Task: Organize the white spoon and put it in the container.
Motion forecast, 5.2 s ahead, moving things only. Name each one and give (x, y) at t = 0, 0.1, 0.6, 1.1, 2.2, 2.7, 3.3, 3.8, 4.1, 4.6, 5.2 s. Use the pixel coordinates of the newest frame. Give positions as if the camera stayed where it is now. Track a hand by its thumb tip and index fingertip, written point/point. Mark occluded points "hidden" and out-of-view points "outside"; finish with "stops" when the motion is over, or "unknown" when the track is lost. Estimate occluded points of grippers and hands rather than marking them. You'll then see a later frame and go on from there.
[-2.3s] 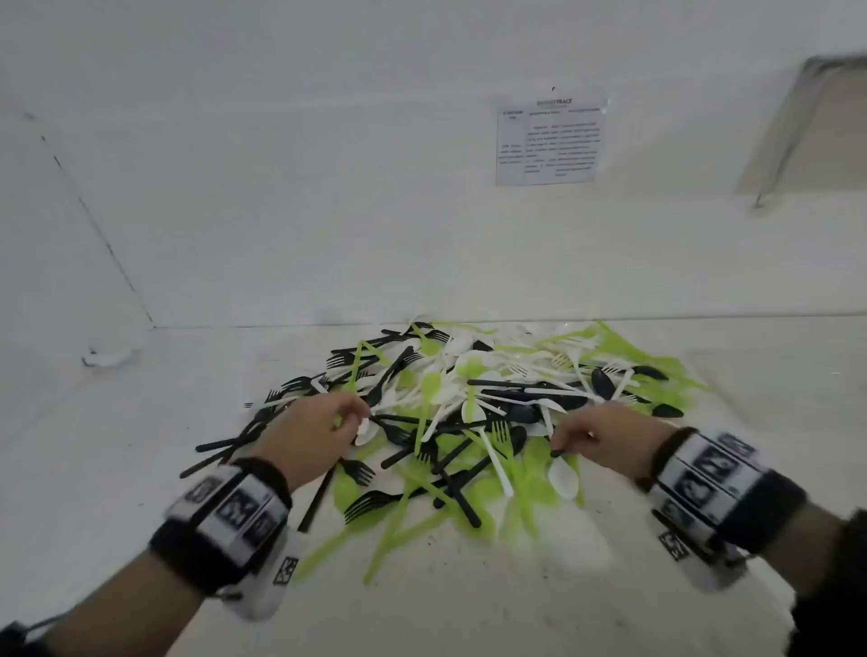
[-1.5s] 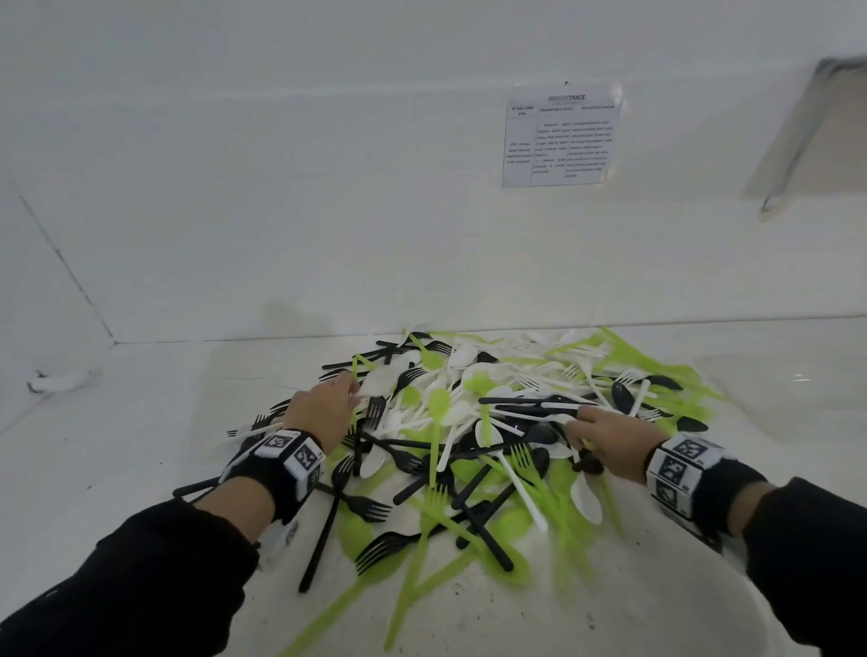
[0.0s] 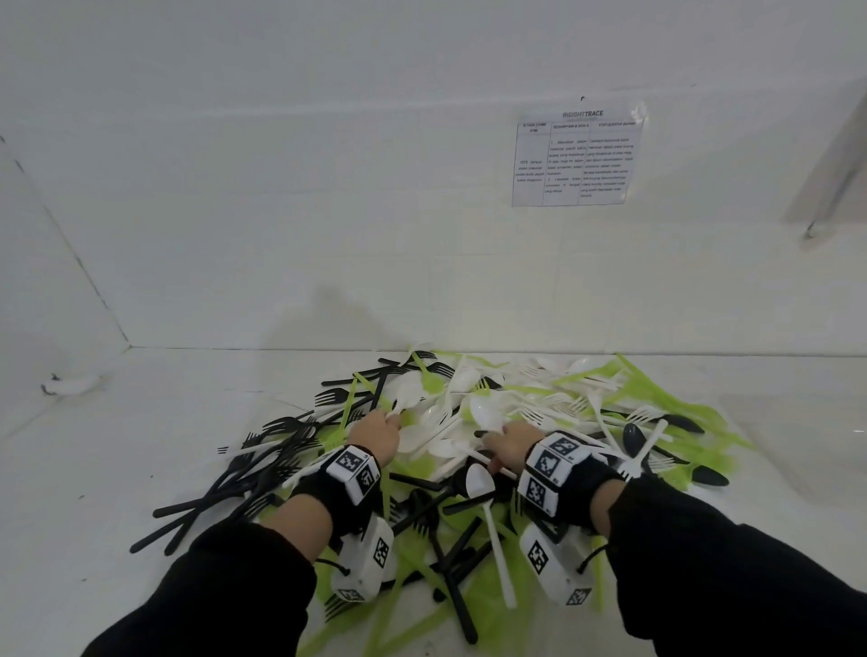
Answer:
bundle of white plastic spoons: (402, 400) (403, 396) (411, 419) (405, 384) (472, 411) (476, 420) (473, 442) (486, 452) (499, 459) (512, 465) (475, 454)
white plastic spoon: (493, 528) (493, 528) (493, 528) (500, 412) hidden hidden hidden hidden hidden hidden hidden
left hand: (392, 414)/(389, 429) (390, 409)/(388, 428) (399, 436)/(392, 432) (393, 391)/(383, 396) (467, 417)/(473, 433) (472, 416)/(487, 435) (460, 425)/(486, 449) (475, 440)/(496, 462) (494, 441)/(513, 452) (503, 457)/(527, 478) (470, 447)/(492, 465)
right hand: (481, 441)/(491, 463) (494, 425)/(494, 451) (488, 455)/(507, 459) (490, 437)/(493, 442) (488, 357)/(487, 388) (472, 373)/(472, 405) (469, 380)/(470, 399) (477, 405)/(476, 408) (492, 408)/(496, 413) (505, 419)/(515, 418) (463, 395)/(470, 412)

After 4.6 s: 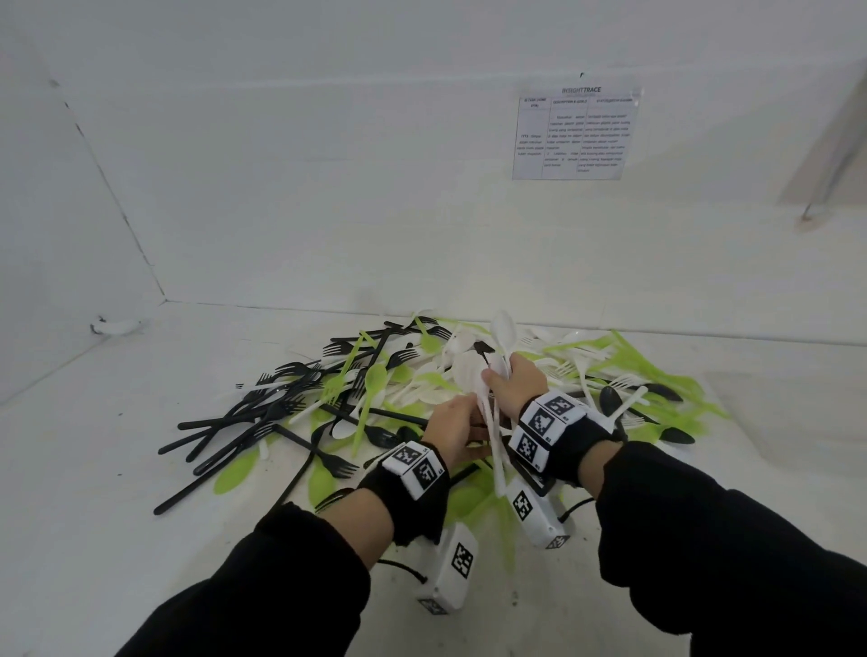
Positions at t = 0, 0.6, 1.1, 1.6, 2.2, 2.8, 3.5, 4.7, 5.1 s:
bundle of white plastic spoons: (488, 406) (454, 393) (436, 394) (430, 403) (437, 399) (338, 387) (310, 387) (390, 366) (409, 372)
left hand: (478, 397)/(498, 415) (449, 385)/(467, 401) (442, 389)/(446, 402) (433, 384)/(446, 394) (432, 388)/(445, 395) (345, 370)/(353, 376) (317, 368)/(322, 374) (392, 353)/(400, 357) (411, 363)/(422, 366)
right hand: (486, 366)/(496, 368) (448, 341)/(454, 358) (448, 359)/(456, 375) (462, 364)/(452, 377) (442, 381)/(447, 381) (383, 391)/(362, 390) (366, 394)/(361, 396) (403, 351)/(406, 349) (411, 366)/(416, 364)

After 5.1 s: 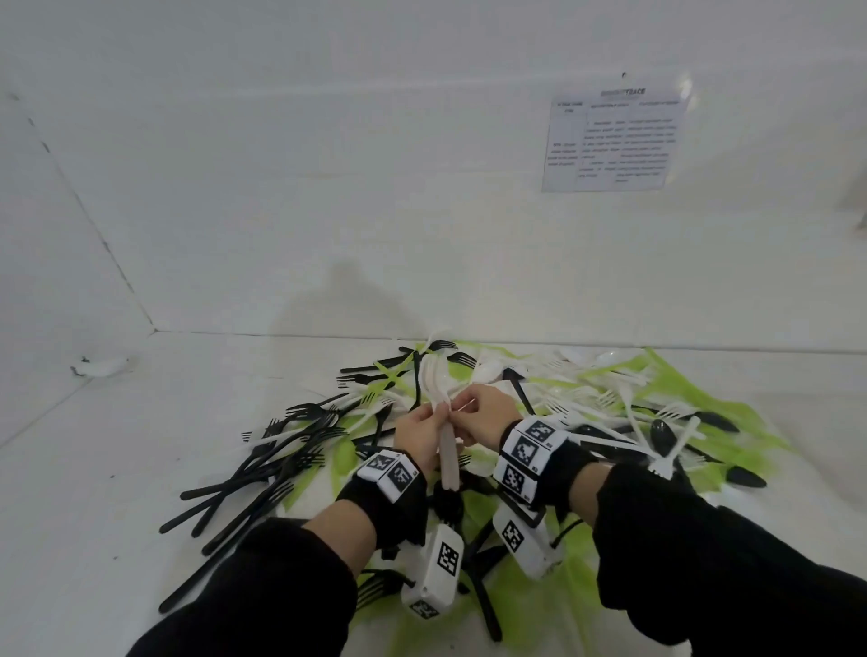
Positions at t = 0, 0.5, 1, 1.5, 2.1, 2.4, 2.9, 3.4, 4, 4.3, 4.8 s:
bundle of white plastic spoons: (443, 417) (432, 425) (426, 419) (422, 418) (418, 405) (434, 397) (444, 414) (424, 415) (430, 420) (427, 418) (417, 414)
white plastic spoon: hidden hidden hidden hidden (479, 331) (468, 366) hidden hidden hidden hidden hidden
small bunch of white plastic spoons: hidden hidden hidden hidden hidden hidden hidden (490, 371) (485, 335) (508, 388) (509, 343)
left hand: (443, 406)/(455, 409) (436, 410)/(445, 417) (431, 404)/(440, 414) (428, 401)/(436, 413) (420, 389)/(428, 394) (437, 382)/(449, 385) (451, 393)/(460, 399) (429, 397)/(434, 407) (434, 404)/(440, 415) (431, 399)/(437, 414) (424, 397)/(430, 409)
right hand: (445, 411)/(452, 410) (505, 402)/(496, 397) (493, 406)/(494, 405) (504, 387)/(491, 391) (490, 323)/(485, 323) (463, 350)/(471, 340) (467, 354)/(473, 373) (503, 384)/(502, 382) (486, 346)/(482, 328) (515, 418)/(532, 417) (513, 349)/(512, 343)

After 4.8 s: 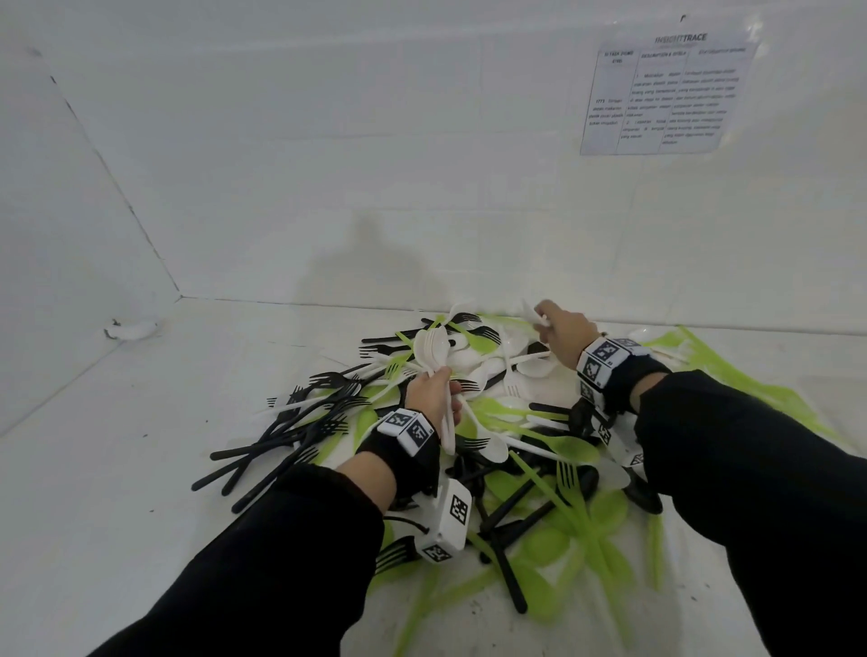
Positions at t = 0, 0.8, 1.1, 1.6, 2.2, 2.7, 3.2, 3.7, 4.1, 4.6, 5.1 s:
bundle of white plastic spoons: (440, 386) (434, 396) (432, 397) (428, 392) (434, 402) (429, 401) (403, 413) (421, 412) (483, 418) (473, 420) (511, 425)
small bunch of white plastic spoons: (536, 317) (581, 304) (514, 342) (514, 357) (516, 387) (520, 323) (462, 419) (518, 340) (609, 437) (615, 372) (529, 324)
left hand: (447, 370)/(453, 381) (442, 381)/(448, 392) (438, 384)/(445, 393) (433, 377)/(439, 390) (442, 386)/(446, 393) (436, 386)/(441, 397) (413, 393)/(417, 403) (428, 392)/(434, 406) (493, 400)/(498, 414) (484, 402)/(489, 413) (508, 399)/(529, 413)
right hand: (541, 322)/(539, 317) (576, 323)/(576, 326) (536, 361)/(508, 354) (532, 362)/(526, 344) (522, 405)/(530, 396) (524, 327)/(526, 321) (490, 428)/(471, 414) (512, 351)/(535, 362) (617, 480)/(655, 467) (616, 400)/(627, 401) (527, 344)/(534, 321)

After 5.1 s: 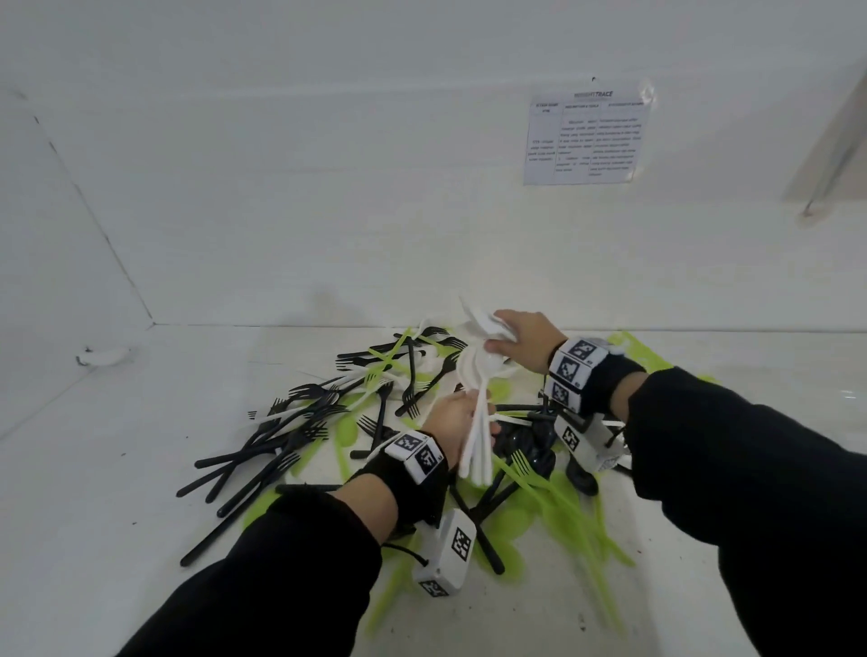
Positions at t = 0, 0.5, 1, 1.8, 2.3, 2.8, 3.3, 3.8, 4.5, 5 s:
bundle of white plastic spoons: (477, 413) (464, 423) (465, 429) (468, 406) (468, 410) (469, 413) stops
small bunch of white plastic spoons: (488, 325) (470, 348) (476, 353) (485, 388) (489, 395) (495, 402) (490, 403) hidden hidden hidden
left hand: (473, 392)/(491, 401) (463, 390)/(482, 407) (474, 403)/(478, 418) (465, 393)/(474, 405) (458, 401)/(471, 405) (463, 404)/(479, 401) (461, 404)/(475, 412) (456, 396)/(472, 408) (451, 402)/(470, 403) (456, 411)/(467, 404)
right hand: (486, 342)/(492, 323) (468, 366)/(470, 353) (465, 374)/(474, 373) (458, 393)/(470, 402) (459, 403)/(465, 410) (471, 414)/(470, 413) (466, 407)/(466, 404) (460, 403)/(466, 409) (459, 411)/(453, 413) (465, 402)/(484, 387)

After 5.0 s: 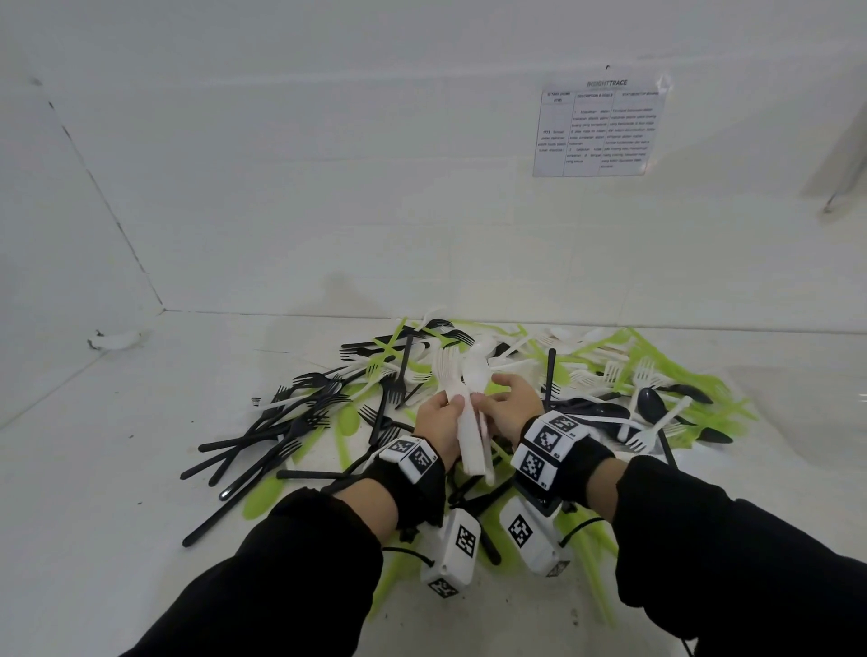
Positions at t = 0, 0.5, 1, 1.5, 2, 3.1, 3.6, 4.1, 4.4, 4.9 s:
bundle of white plastic spoons: (465, 409) (478, 411) (506, 420) (508, 422) (495, 428) (468, 428) (471, 427) (479, 427) (478, 414) (486, 395)
black plastic spoon: (653, 409) (653, 409) (653, 409) (648, 397) (608, 352) hidden (594, 378) stops
white plastic spoon: hidden hidden hidden hidden hidden (535, 383) (550, 427) (529, 392) (499, 359) (503, 390)
left hand: (456, 404)/(468, 397) (488, 404)/(493, 406) (511, 416)/(514, 411) (513, 417)/(516, 414) (499, 422)/(501, 417) (472, 421)/(478, 416) (477, 423)/(483, 415) (485, 414)/(487, 415) (478, 395)/(489, 400) (483, 386)/(489, 376)
right hand: (465, 395)/(486, 380) (492, 396)/(482, 387) (579, 413)/(569, 417) (631, 441)/(628, 437) (625, 388)/(637, 365) (553, 391)/(551, 386) (574, 386)/(576, 379) (546, 411)/(547, 411) (509, 377)/(508, 392) (497, 379)/(492, 368)

